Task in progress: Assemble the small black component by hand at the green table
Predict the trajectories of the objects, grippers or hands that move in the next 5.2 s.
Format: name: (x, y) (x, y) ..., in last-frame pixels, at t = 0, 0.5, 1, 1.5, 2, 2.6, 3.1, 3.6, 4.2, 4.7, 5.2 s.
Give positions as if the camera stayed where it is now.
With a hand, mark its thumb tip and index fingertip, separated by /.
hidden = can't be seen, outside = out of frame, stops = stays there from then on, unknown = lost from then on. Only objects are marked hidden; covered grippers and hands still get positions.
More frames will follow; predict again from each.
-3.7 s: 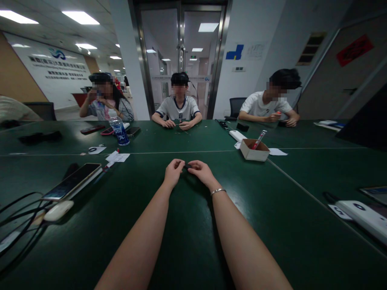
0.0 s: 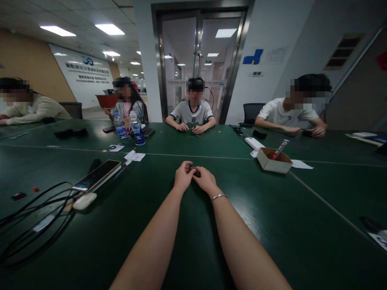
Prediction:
left hand: (194, 170)/(193, 164) (191, 167)/(192, 164) (192, 166)/(192, 166) (192, 165)/(191, 169) (192, 164)/(190, 171) (193, 166)/(191, 162) stops
right hand: (192, 175)/(192, 173) (193, 174)/(193, 169) (197, 170)/(197, 165) stops

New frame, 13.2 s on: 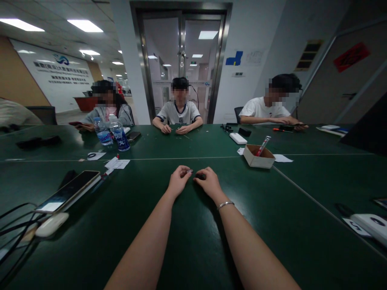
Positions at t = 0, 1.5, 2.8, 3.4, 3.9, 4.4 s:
small black component with white end: (200, 176) (193, 172) (191, 173) stops
right hand: (195, 179)/(195, 175) (196, 174)/(195, 167) (194, 174)/(194, 169) stops

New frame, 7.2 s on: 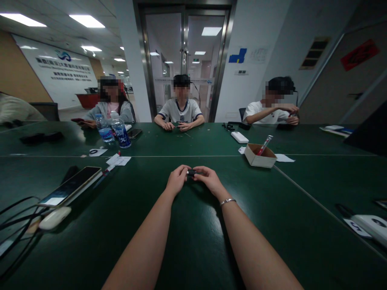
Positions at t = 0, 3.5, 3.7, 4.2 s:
left hand: (186, 170)/(190, 169) (133, 205)/(133, 190) (183, 174)/(187, 166) (191, 173)/(191, 169)
right hand: (194, 176)/(193, 169) (194, 172)/(188, 171) (193, 170)/(193, 162) (187, 174)/(188, 162)

